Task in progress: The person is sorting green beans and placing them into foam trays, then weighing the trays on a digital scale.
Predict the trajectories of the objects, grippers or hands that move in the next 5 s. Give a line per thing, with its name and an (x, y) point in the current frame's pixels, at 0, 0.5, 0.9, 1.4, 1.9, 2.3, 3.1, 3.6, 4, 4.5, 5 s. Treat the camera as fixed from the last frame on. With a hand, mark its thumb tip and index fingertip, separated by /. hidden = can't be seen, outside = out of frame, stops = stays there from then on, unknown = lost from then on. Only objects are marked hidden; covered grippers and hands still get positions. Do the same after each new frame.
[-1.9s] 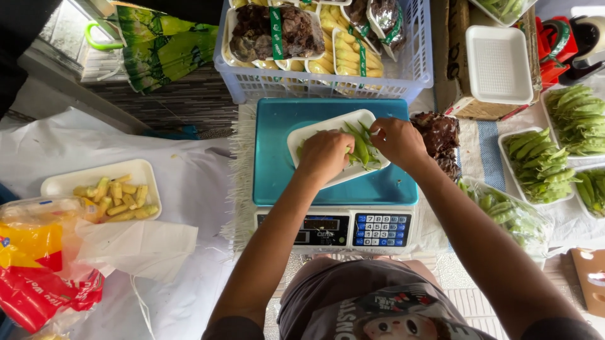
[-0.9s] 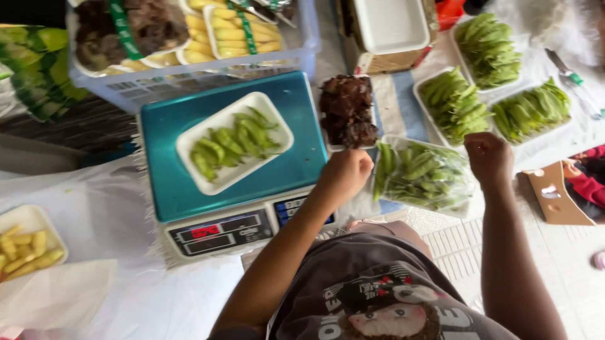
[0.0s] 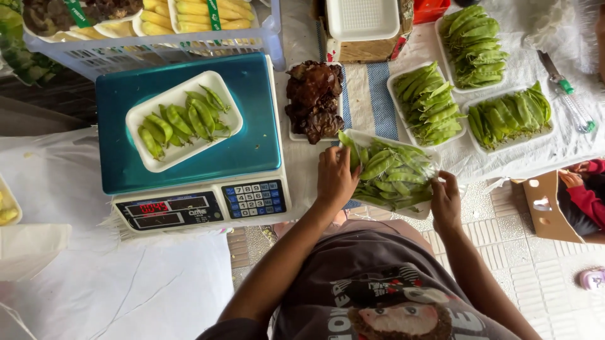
plastic-wrapped tray of green beans: (391, 174) (386, 180) (385, 183) (375, 181) (371, 174) stops
small handful of green beans: hidden hidden (346, 158) (332, 144) (286, 107) (183, 91) (143, 95) (160, 106) (132, 111) (162, 126) (165, 125)
left hand: (359, 168)/(347, 150) (349, 173)/(346, 142) (335, 163)/(338, 155) (322, 146)/(325, 144) (278, 122)/(278, 109) (185, 107)/(175, 96) (141, 109)/(136, 103) (151, 117)/(148, 112) (129, 108)/(142, 115) (155, 130)/(161, 142) (138, 131)/(142, 110)
right hand: (433, 177)/(436, 172) (416, 177)/(423, 181) (419, 175)/(422, 182) (397, 163)/(399, 148) (303, 146)/(299, 129) (255, 118)/(246, 109) (201, 135)/(188, 126) (187, 103)/(185, 95) (191, 96)/(186, 90) (169, 117)/(168, 115) (195, 107)/(196, 103)

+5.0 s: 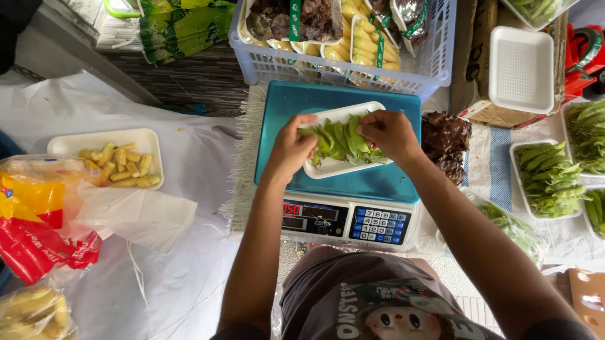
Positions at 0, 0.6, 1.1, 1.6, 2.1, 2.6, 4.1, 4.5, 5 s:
plastic-wrapped tray of green beans: (499, 229) (499, 229) (499, 229) (486, 246) (481, 242) (475, 246) (459, 229) (454, 230) (452, 229)
small handful of green beans: (326, 138) (351, 138) hidden hidden hidden hidden hidden hidden hidden
handful of green beans: hidden hidden hidden hidden hidden hidden hidden (452, 220) (438, 216)
left hand: (313, 139)/(316, 120) (344, 139)/(330, 131) (452, 212)/(455, 215) (476, 226)/(472, 219) (491, 244)/(486, 208) (492, 253)/(470, 224) (485, 229)/(458, 207) (471, 227)/(448, 209) (437, 222)/(437, 208)
right hand: (364, 131)/(362, 127) (395, 129)/(386, 123) (574, 224)/(571, 217) (528, 262)/(536, 254) (518, 255)/(535, 248) (518, 254)/(530, 247) (526, 229)/(523, 220) (522, 233)/(520, 227) (529, 233)/(527, 228)

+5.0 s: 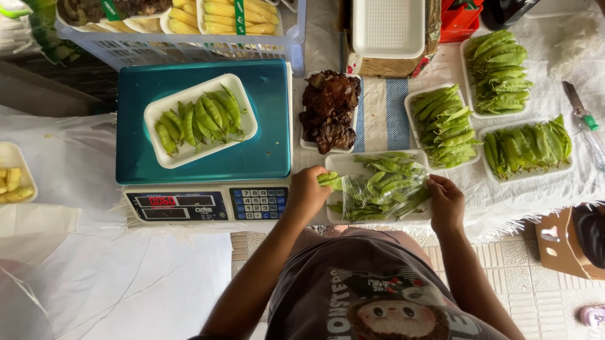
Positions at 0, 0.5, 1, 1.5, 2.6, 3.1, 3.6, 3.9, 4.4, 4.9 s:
handful of green beans: (333, 180) (337, 165) (311, 149) (233, 133) (224, 112) (191, 113) (231, 109) (240, 110) (188, 117) (205, 117)
left hand: (331, 187)/(332, 172) (328, 175)/(333, 159) (308, 158)/(306, 134) (217, 120)/(223, 108) (156, 125)/(168, 125) (173, 126)/(171, 117) (158, 114)/(163, 104) (161, 107)/(157, 93) (166, 113)/(170, 99) (170, 111)/(180, 99)
right hand: (428, 183)/(429, 178) (412, 173)/(412, 160) (369, 133)/(320, 124) (263, 129)/(254, 123) (249, 113)/(241, 105) (230, 114)/(225, 111) (250, 111)/(245, 104) (259, 112)/(254, 107) (223, 121)/(217, 110) (242, 106)/(229, 102)

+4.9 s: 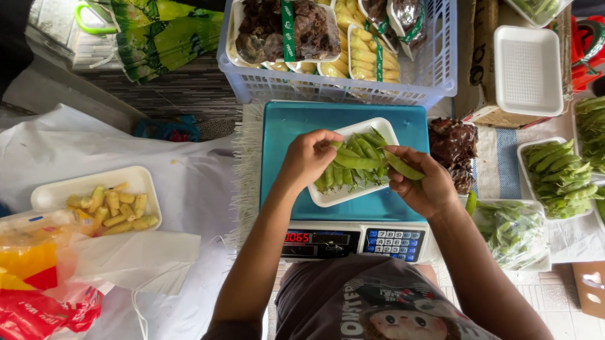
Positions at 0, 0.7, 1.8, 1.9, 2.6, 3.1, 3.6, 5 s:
plastic-wrapped tray of green beans: (504, 234) (504, 234) (504, 234) (504, 234) (504, 234) (504, 234) (504, 234) (516, 241)
handful of green beans: (380, 162) (369, 151) (375, 162) stops
single green bean pod: (471, 203) (471, 203) (471, 203) (471, 203) (466, 207) (494, 211) (562, 216) (552, 234)
left hand: (334, 153)/(342, 141) (346, 157)/(357, 157) (359, 156)/(364, 144) (367, 150)/(368, 141) (462, 233)/(452, 228) (501, 240)/(490, 239) (460, 259)/(462, 240) (488, 267)/(460, 244)
right hand: (409, 153)/(388, 147) (396, 142)/(377, 130) (472, 183)/(473, 166) (493, 195)/(493, 179) (505, 214)/(498, 205) (488, 218)/(482, 217) (553, 223)/(553, 226) (541, 238)/(541, 249)

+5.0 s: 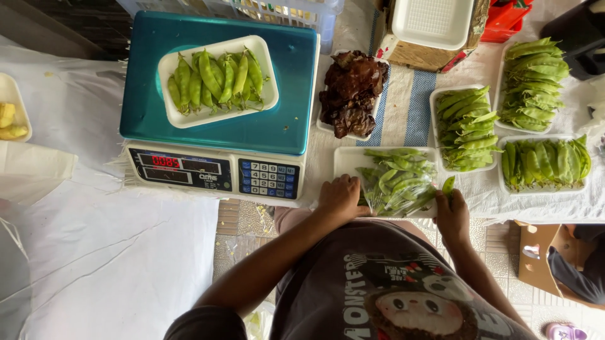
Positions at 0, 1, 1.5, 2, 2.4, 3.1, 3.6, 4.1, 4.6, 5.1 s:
single green bean pod: (448, 186) (446, 187) (444, 185) (455, 179) (435, 165) hidden hidden hidden hidden hidden
large handful of green beans: hidden hidden (366, 178) (345, 176) (334, 160) (354, 136) (402, 136) (387, 138) (316, 114) (272, 71)
left hand: (370, 210)/(353, 188) (358, 206)/(357, 182) (350, 183)/(350, 183) (320, 176)/(316, 179) (316, 173)/(310, 164) (357, 161)/(339, 125) (325, 201)/(321, 195) (320, 201)/(319, 202) (238, 137)/(249, 131) (162, 80)/(164, 68)
right hand: (439, 190)/(438, 201) (438, 192)/(438, 202) (436, 191)/(435, 201) (447, 187)/(449, 192) (418, 173)/(418, 169) (352, 109)/(345, 120) (402, 115)/(401, 120) (373, 130)/(377, 131) (304, 130)/(312, 124) (247, 78)/(264, 61)

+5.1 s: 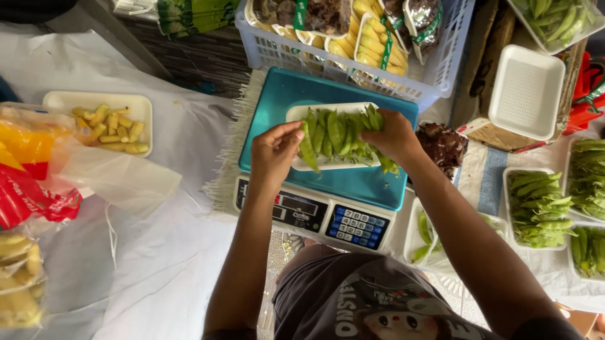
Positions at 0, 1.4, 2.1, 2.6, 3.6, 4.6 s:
large handful of green beans: (378, 135) (381, 131) (381, 128) (358, 155) (360, 134) (364, 143)
left hand: (302, 133)/(303, 123) (307, 119)/(313, 111) (338, 121)/(333, 121) (325, 122)/(316, 113) (293, 132)/(291, 131) (317, 124)/(318, 117)
right hand: (356, 138)/(370, 125) (365, 121)/(369, 122) (362, 133)/(369, 124) (347, 171)/(352, 151) (355, 147)/(360, 132) (367, 122)/(351, 116)

